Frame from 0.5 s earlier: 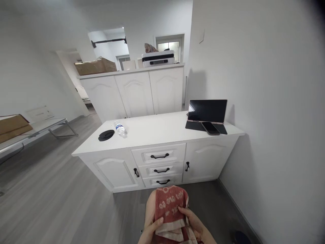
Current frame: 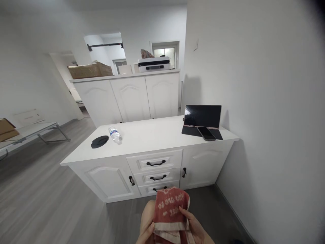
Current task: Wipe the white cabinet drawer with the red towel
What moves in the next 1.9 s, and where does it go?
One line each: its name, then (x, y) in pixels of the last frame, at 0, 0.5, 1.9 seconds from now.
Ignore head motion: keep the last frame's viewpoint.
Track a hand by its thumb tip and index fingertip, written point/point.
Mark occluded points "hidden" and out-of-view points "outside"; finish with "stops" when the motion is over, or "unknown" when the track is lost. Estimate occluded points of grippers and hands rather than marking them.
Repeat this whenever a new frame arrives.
red towel with white lettering: (171, 213) (173, 199) (169, 203)
white drawer with black handle: (156, 161) (156, 161) (157, 172)
right hand: (177, 206)/(169, 214) (175, 190)/(170, 193) (174, 197)/(167, 204)

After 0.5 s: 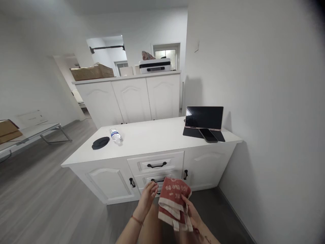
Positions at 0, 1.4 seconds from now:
white drawer with black handle: (156, 163) (158, 174)
right hand: (177, 193)/(171, 196) (175, 200)/(168, 207)

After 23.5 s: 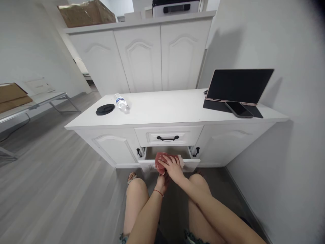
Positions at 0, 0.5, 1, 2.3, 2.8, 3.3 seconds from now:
red towel with white lettering: (167, 161) (149, 161) (159, 162) hidden (151, 170) (161, 162)
right hand: (165, 168)/(158, 161) (147, 171)/(141, 168) (161, 173)/(151, 174) unknown

